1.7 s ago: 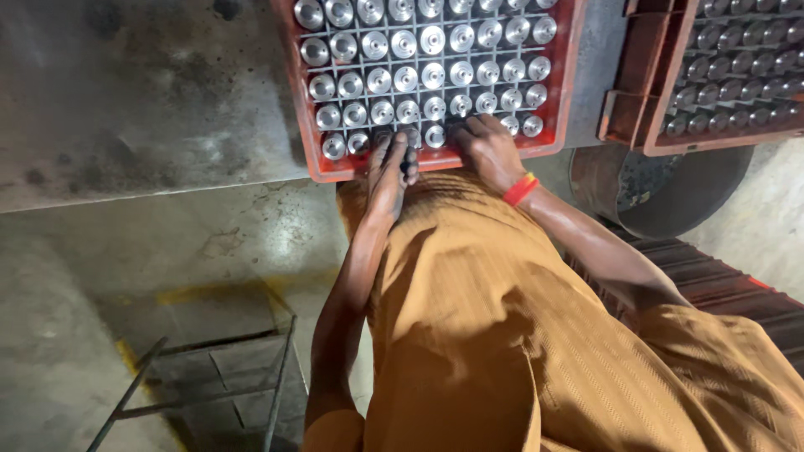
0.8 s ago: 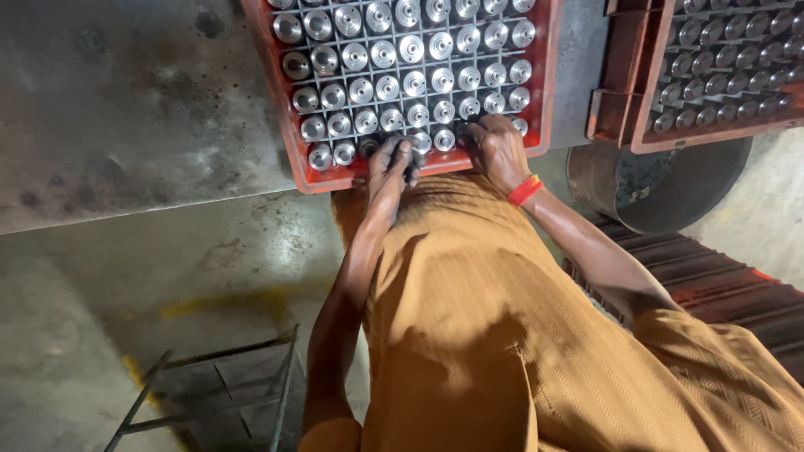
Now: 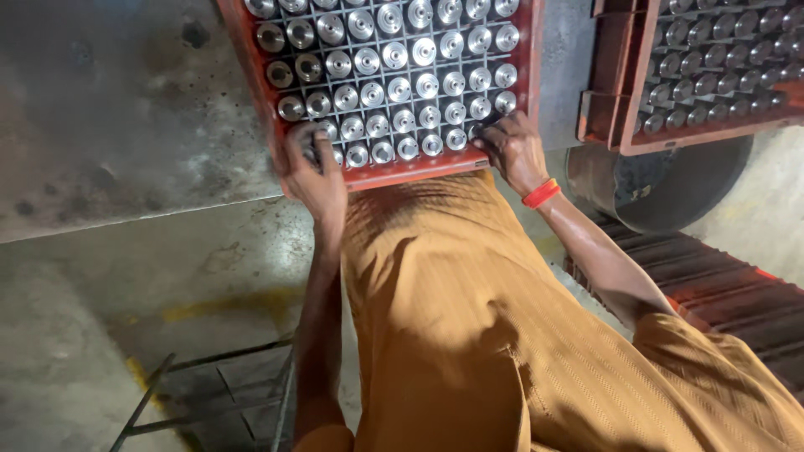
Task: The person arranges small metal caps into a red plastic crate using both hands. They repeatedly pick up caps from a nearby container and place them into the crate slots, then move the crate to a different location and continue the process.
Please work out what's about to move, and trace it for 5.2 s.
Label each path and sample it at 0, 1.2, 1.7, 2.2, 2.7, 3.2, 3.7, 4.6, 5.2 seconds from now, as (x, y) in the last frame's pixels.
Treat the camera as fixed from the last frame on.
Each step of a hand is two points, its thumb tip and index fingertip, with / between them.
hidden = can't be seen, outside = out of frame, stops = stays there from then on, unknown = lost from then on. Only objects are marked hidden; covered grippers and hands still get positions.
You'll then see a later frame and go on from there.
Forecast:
handful of small black caps: hidden hidden hidden hidden (457, 16) (399, 171) (419, 160) (415, 174) (338, 174)
left hand: (321, 135)/(313, 126) (275, 70)/(230, 75) (280, 75)/(230, 78) (279, 79)/(232, 77) (280, 86)/(242, 80) (385, 137)/(411, 125) (410, 129)/(425, 129) (412, 149)/(416, 130) (320, 149)/(328, 144)

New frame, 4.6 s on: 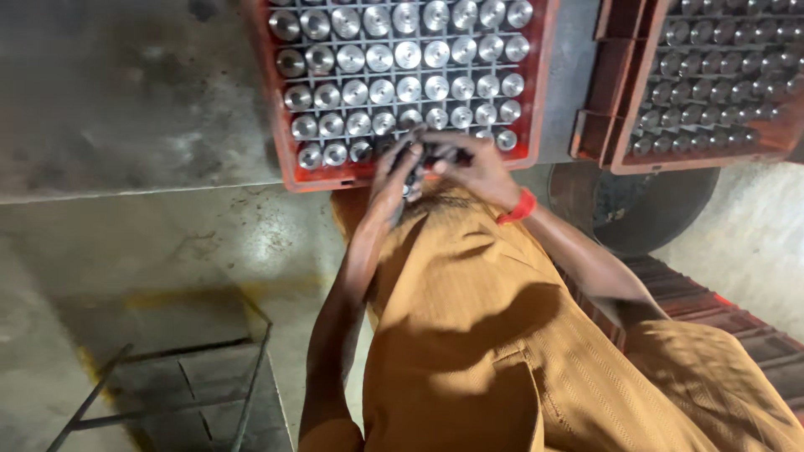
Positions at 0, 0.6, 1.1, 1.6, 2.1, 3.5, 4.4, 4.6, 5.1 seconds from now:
handful of small black caps: (413, 176) (338, 169) (363, 165) (336, 160) (340, 167) (337, 145) (360, 150) (332, 161) (324, 162)
left hand: (414, 151)/(418, 133) (323, 143)/(331, 139) (358, 140)/(368, 139) (324, 138)/(338, 133) (327, 145)/(337, 140) (327, 121)/(345, 108) (349, 132)/(356, 123) (317, 132)/(336, 138) (307, 135)/(325, 138)
right hand: (436, 163)/(433, 136) (380, 134)/(368, 122) (374, 137)/(371, 123) (381, 100)/(375, 82) (375, 134)/(364, 105) (387, 69)/(371, 56) (372, 130)/(375, 118) (382, 57)/(383, 45) (365, 18)/(359, 16)

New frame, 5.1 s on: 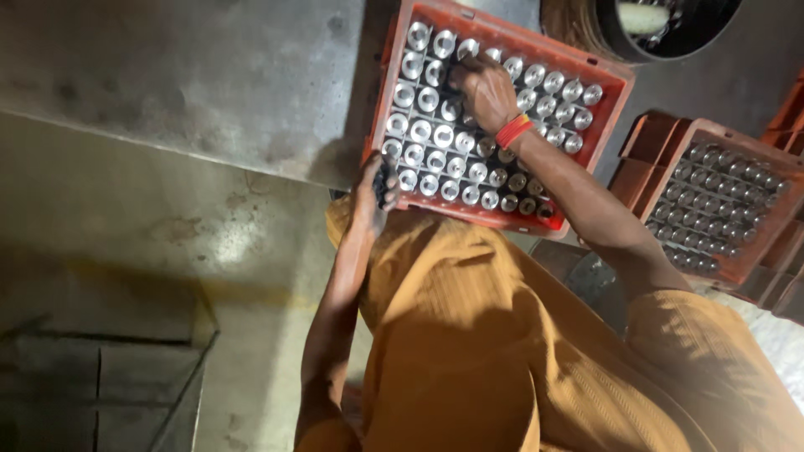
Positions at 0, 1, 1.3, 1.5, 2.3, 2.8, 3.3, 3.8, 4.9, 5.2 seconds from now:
handful of small black caps: (382, 183) (377, 197) (380, 187) (383, 183) (400, 197) (422, 206) (413, 201) (424, 197) (420, 206) (424, 207)
left hand: (377, 156)/(390, 164) (369, 175)/(378, 176) (372, 164)/(383, 159) (379, 155)/(390, 152) (402, 173)/(409, 172) (423, 178)/(424, 176) (408, 179)/(421, 175) (420, 178)/(430, 179) (417, 184)/(427, 182) (428, 183)/(438, 176)
right hand: (460, 81)/(455, 78) (458, 91)/(456, 82) (472, 56)/(456, 46) (470, 60)/(463, 47) (465, 158)/(455, 141) (456, 186)/(455, 172) (451, 182)/(450, 168) (481, 166)/(482, 152) (476, 196)/(471, 177) (468, 192)/(472, 169)

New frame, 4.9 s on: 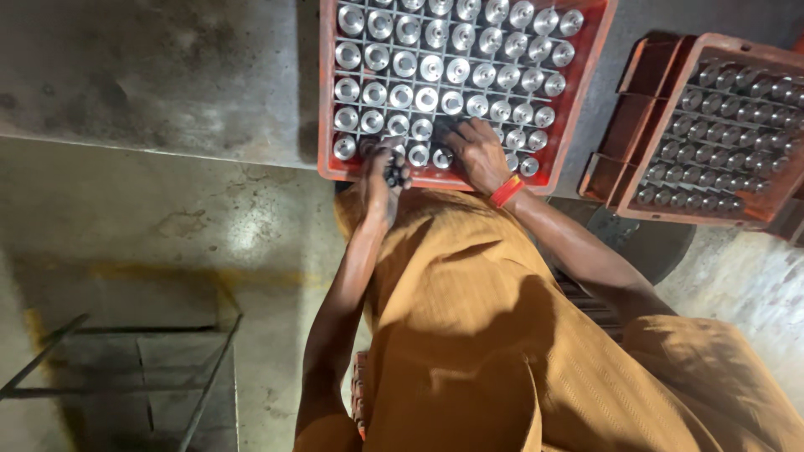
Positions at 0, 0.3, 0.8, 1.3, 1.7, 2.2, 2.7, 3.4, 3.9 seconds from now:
handful of small black caps: (393, 172) (396, 173) (378, 164) (387, 150) (391, 162) (387, 150) (379, 152) (391, 143) (371, 148)
left hand: (386, 149)/(398, 145) (396, 146)/(408, 138) (371, 139)/(385, 136) (380, 129)/(387, 124) (385, 136)/(395, 128) (378, 129)/(386, 127) (379, 128)/(383, 126) (391, 124)/(394, 116) (363, 123)/(381, 127)
right hand: (453, 154)/(444, 134) (441, 151)/(442, 125) (444, 83)/(440, 69) (412, 121)/(412, 102) (395, 175)/(398, 159) (454, 63)/(449, 53) (432, 46)/(442, 32) (408, 121)/(404, 110) (454, 8)/outside

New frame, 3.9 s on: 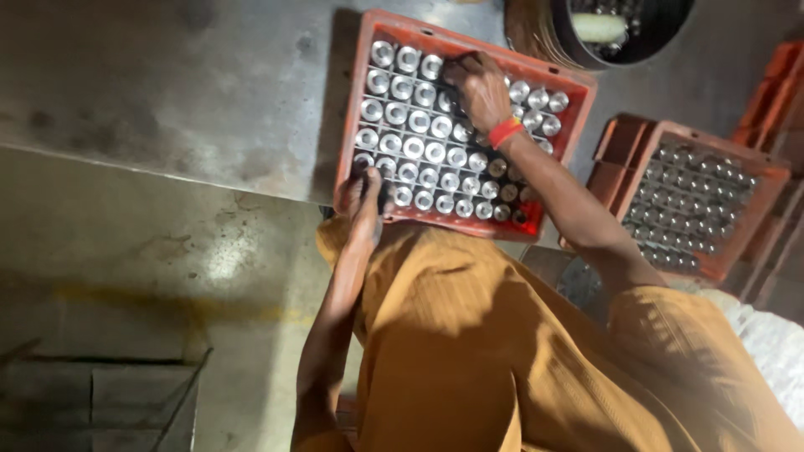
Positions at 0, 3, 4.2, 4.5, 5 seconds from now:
handful of small black caps: hidden (552, 62) (390, 190) (399, 191) (408, 193)
left hand: (376, 168)/(389, 173) (350, 161)/(321, 147) (386, 163)/(396, 167) (397, 161)/(412, 174) (412, 170)/(422, 172)
right hand: (463, 83)/(446, 70) (573, 26)/(562, 25) (472, 121)/(463, 109) (458, 123)/(462, 106) (479, 103)/(479, 84)

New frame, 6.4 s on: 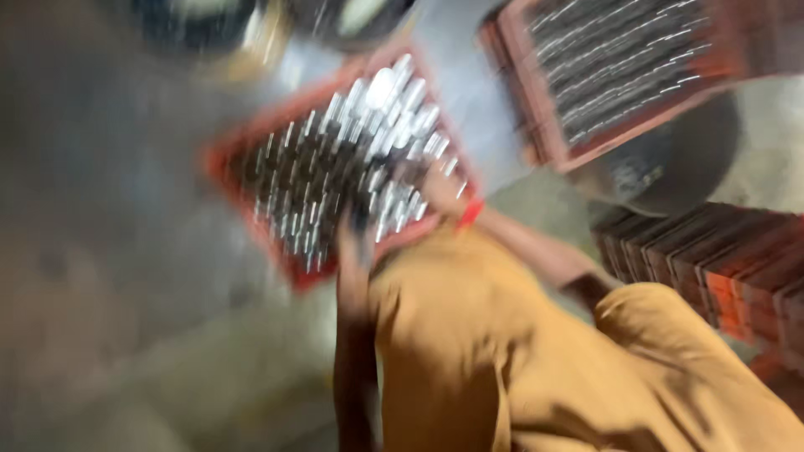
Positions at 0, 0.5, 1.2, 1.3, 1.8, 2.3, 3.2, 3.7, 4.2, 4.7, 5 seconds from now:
handful of small black caps: (361, 211) (362, 226) (383, 213) (380, 221) (371, 222) (371, 222) (372, 225) (358, 226) (362, 222) (337, 219) (344, 181)
left hand: (345, 201)/(354, 192) (347, 213)/(358, 208) (388, 202)/(390, 189) (367, 199)/(377, 191) (355, 204)/(374, 192) (357, 210)/(365, 204) (361, 214)/(365, 205) (340, 215)/(354, 202) (338, 216)/(358, 199) (299, 206)/(329, 176) (296, 168)/(336, 147)
right hand: (398, 177)/(394, 167) (399, 187)/(392, 176) (393, 216)/(383, 202) (396, 189)/(390, 180) (396, 180)/(383, 161) (390, 151)/(382, 143) (376, 129)/(372, 117) (371, 126)/(360, 119) (370, 156)/(365, 146) (327, 102)/(315, 86) (352, 172)/(342, 154)

